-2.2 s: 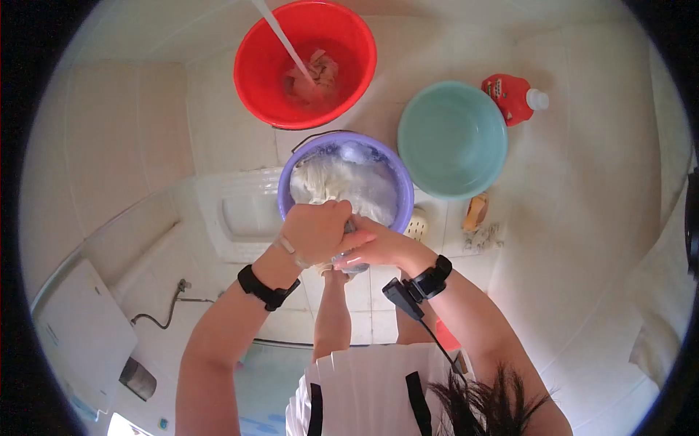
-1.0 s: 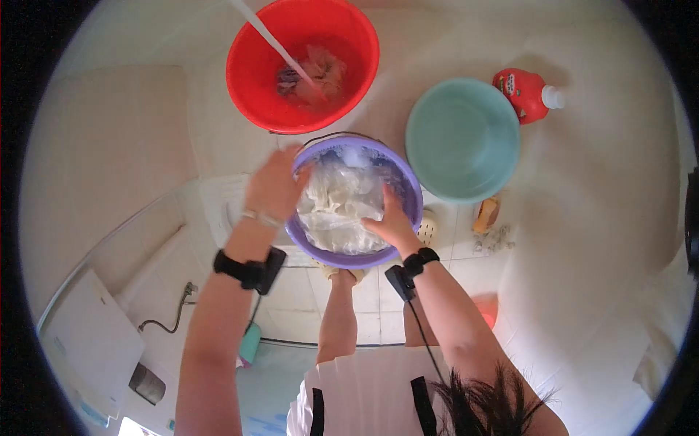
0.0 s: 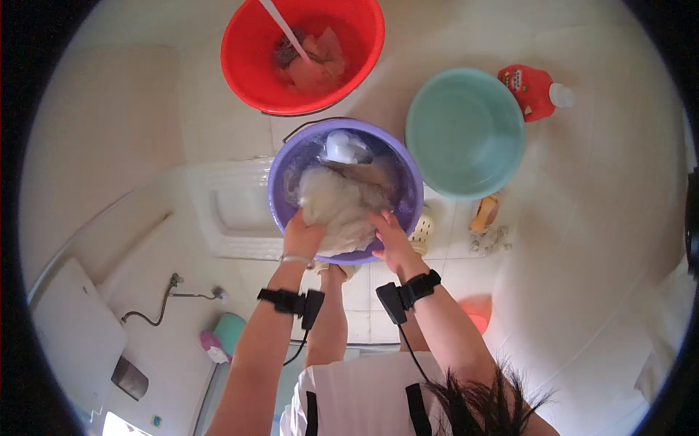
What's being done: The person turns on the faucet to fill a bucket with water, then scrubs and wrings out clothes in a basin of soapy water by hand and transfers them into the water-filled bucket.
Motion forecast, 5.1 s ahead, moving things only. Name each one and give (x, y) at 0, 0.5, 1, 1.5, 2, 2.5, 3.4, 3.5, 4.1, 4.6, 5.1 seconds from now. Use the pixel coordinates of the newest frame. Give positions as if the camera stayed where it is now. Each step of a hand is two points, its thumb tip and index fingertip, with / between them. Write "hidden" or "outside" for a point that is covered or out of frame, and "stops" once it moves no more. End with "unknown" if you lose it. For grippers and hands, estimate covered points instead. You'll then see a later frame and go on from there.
large cream garment: (336, 209) (310, 337) (352, 272) (350, 303) (328, 203) (337, 183) (363, 334) (360, 261) (356, 179) (337, 318) (296, 347)
left hand: (322, 222)/(319, 207) (233, 375)/(235, 334) (287, 273)/(286, 236) (325, 247)/(320, 213) (317, 228)/(294, 186) (354, 202)/(352, 188) (294, 325)/(274, 291) (317, 264)/(303, 238) (363, 195)/(358, 182) (267, 334)/(240, 287) (215, 358)/(249, 329)
right hand: (371, 214)/(380, 210) (387, 212)/(349, 207) (409, 271)/(388, 249) (375, 346)/(338, 324) (365, 232)/(393, 198) (358, 218)/(365, 203) (411, 266)/(402, 255) (412, 266)/(403, 255) (422, 268)/(414, 260) (415, 237)/(393, 225) (352, 247)/(316, 240)

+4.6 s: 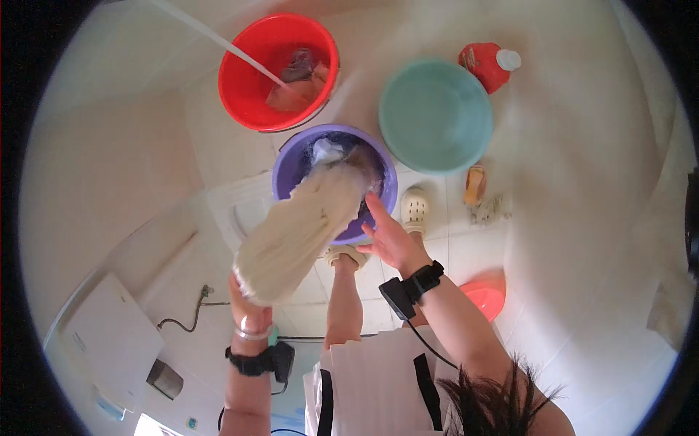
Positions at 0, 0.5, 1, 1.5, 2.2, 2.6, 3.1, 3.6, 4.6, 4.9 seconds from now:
large cream garment: (300, 234) (291, 259) (306, 245) (300, 222) (310, 220) (316, 229) (314, 238) (324, 214) (296, 241) (289, 248)
left hand: (267, 270)/(251, 245) (233, 303)/(258, 278) (242, 212)/(271, 192) (271, 247)/(262, 216) (259, 212)/(283, 202) (299, 181)/(316, 186) (343, 202)/(328, 201) (303, 175)/(316, 173) (253, 231)/(277, 218) (251, 240)/(282, 220)
right hand: (375, 197)/(365, 195) (323, 206)/(301, 207) (327, 229)/(307, 227) (346, 184)/(315, 207) (331, 216)/(328, 196) (320, 275)/(307, 268) (319, 292)/(305, 286) (351, 220)/(348, 192) (330, 200)/(299, 200) (327, 202)/(298, 206)

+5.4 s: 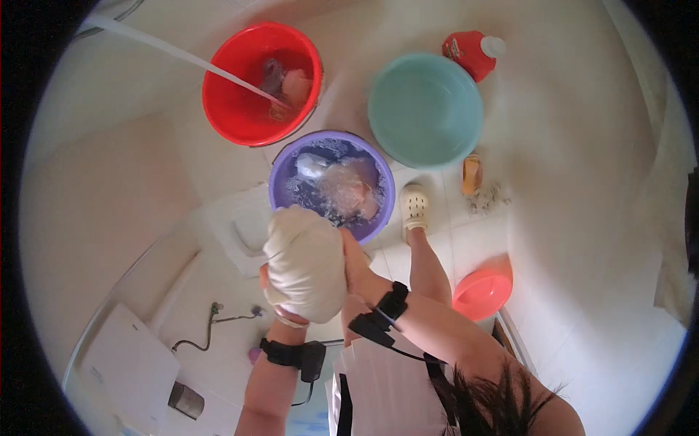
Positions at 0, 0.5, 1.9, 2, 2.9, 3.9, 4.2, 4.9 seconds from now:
large cream garment: (304, 264) (224, 144) (265, 89) stops
tan garment: (352, 190) (352, 190) (345, 194) (342, 202) (295, 227) (307, 232) (290, 238) (236, 109)
left hand: (268, 260)/(292, 241) (183, 154)/(200, 143) (337, 194)/(345, 180) (327, 209)/(335, 191) (292, 236)/(281, 226) (315, 239)/(309, 235) (299, 235)/(294, 221) (209, 118)/(194, 112)
right hand: (334, 226)/(313, 233) (395, 203)/(384, 200) (388, 205)/(381, 204) (375, 198)/(370, 196) (293, 230)/(306, 211) (304, 290)/(306, 280) (297, 278)/(302, 242) (380, 206)/(386, 188)

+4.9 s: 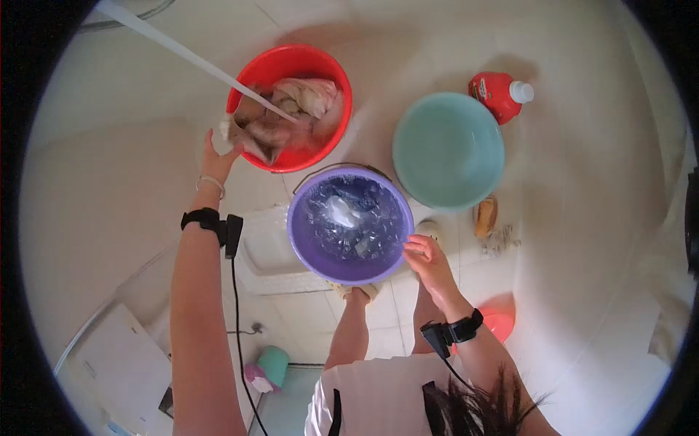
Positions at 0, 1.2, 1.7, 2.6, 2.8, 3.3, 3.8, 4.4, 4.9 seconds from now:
tan garment: (262, 131) (276, 118) stops
white garment: (342, 211) (364, 250) (346, 228) (334, 270) (322, 289) (314, 297) (337, 281) (340, 279) (335, 269)
left hand: (234, 137)/(218, 128) (346, 294)/(358, 280) (306, 256)/(303, 231) (289, 307)/(294, 283) (263, 305)/(285, 288) (282, 278)/(304, 265) (334, 313)/(321, 282) (302, 268)/(336, 262) (324, 297)/(315, 263)
right hand: (404, 252)/(410, 234) (383, 239)/(389, 228) (389, 250)/(390, 244) (370, 235)/(365, 233) (348, 262)/(341, 240) (332, 290)/(316, 291) (359, 251)/(331, 254) (373, 250)/(354, 255) (355, 265)/(335, 262)

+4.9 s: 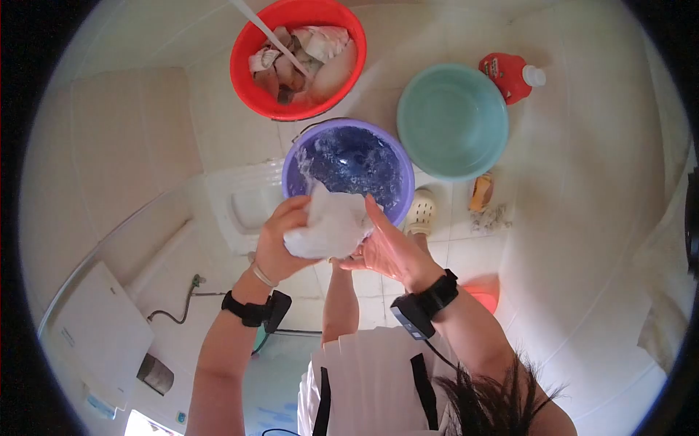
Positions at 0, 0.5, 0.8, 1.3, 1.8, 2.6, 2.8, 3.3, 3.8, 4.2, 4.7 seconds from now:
white garment: (331, 223) (313, 227) (322, 227) (335, 242) (319, 108) (323, 38) stops
navy blue cloth: hidden hidden hidden hidden hidden (351, 172) (344, 178) (341, 213) (343, 221) (334, 206) (344, 174)
left hand: (322, 247)/(317, 206) (287, 202)/(309, 192) (322, 202)/(346, 210) (349, 230)/(347, 233) (301, 88)/(308, 89) (362, 187)/(357, 176) (343, 188)/(339, 182) (313, 208)/(327, 197) (340, 196)/(339, 178) (342, 179)/(347, 179) (342, 180)/(333, 174)
right hand: (362, 211)/(337, 209) (322, 239)/(314, 228) (318, 274)/(314, 273) (327, 293)/(327, 293) (420, 194)/(417, 184) (413, 200)/(405, 200) (408, 196)/(399, 194) (368, 190)/(364, 182) (337, 238)/(334, 209) (330, 236)/(338, 208) (400, 206)/(397, 204)

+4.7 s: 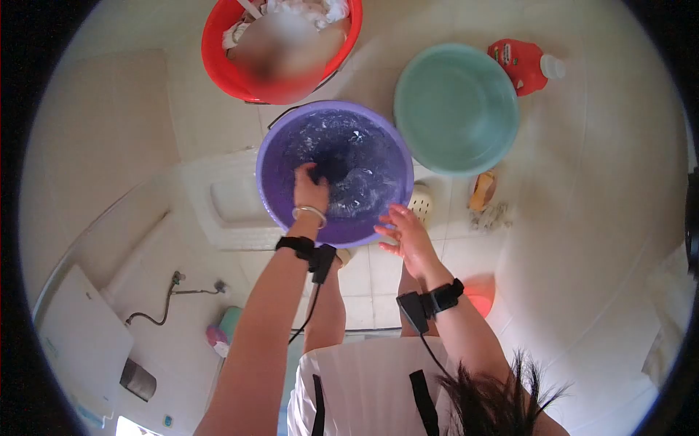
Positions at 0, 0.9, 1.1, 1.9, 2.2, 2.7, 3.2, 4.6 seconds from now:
navy blue cloth: (330, 166) (355, 215) (318, 211) (320, 227) (313, 223) (212, 121) (262, 37) (262, 37)
left hand: (326, 174)/(316, 166) (339, 248)/(343, 234) (288, 209)/(297, 194) (335, 193)/(338, 206) (313, 175)/(316, 208) (151, 94)/(162, 108) (340, 187)/(321, 164) (299, 212)/(310, 197)
right hand: (395, 209)/(391, 206) (366, 177)/(366, 170) (354, 187)/(343, 176) (310, 278)/(317, 252) (304, 259)/(316, 236) (356, 213)/(371, 194) (389, 222)/(386, 215) (369, 171)/(349, 167)

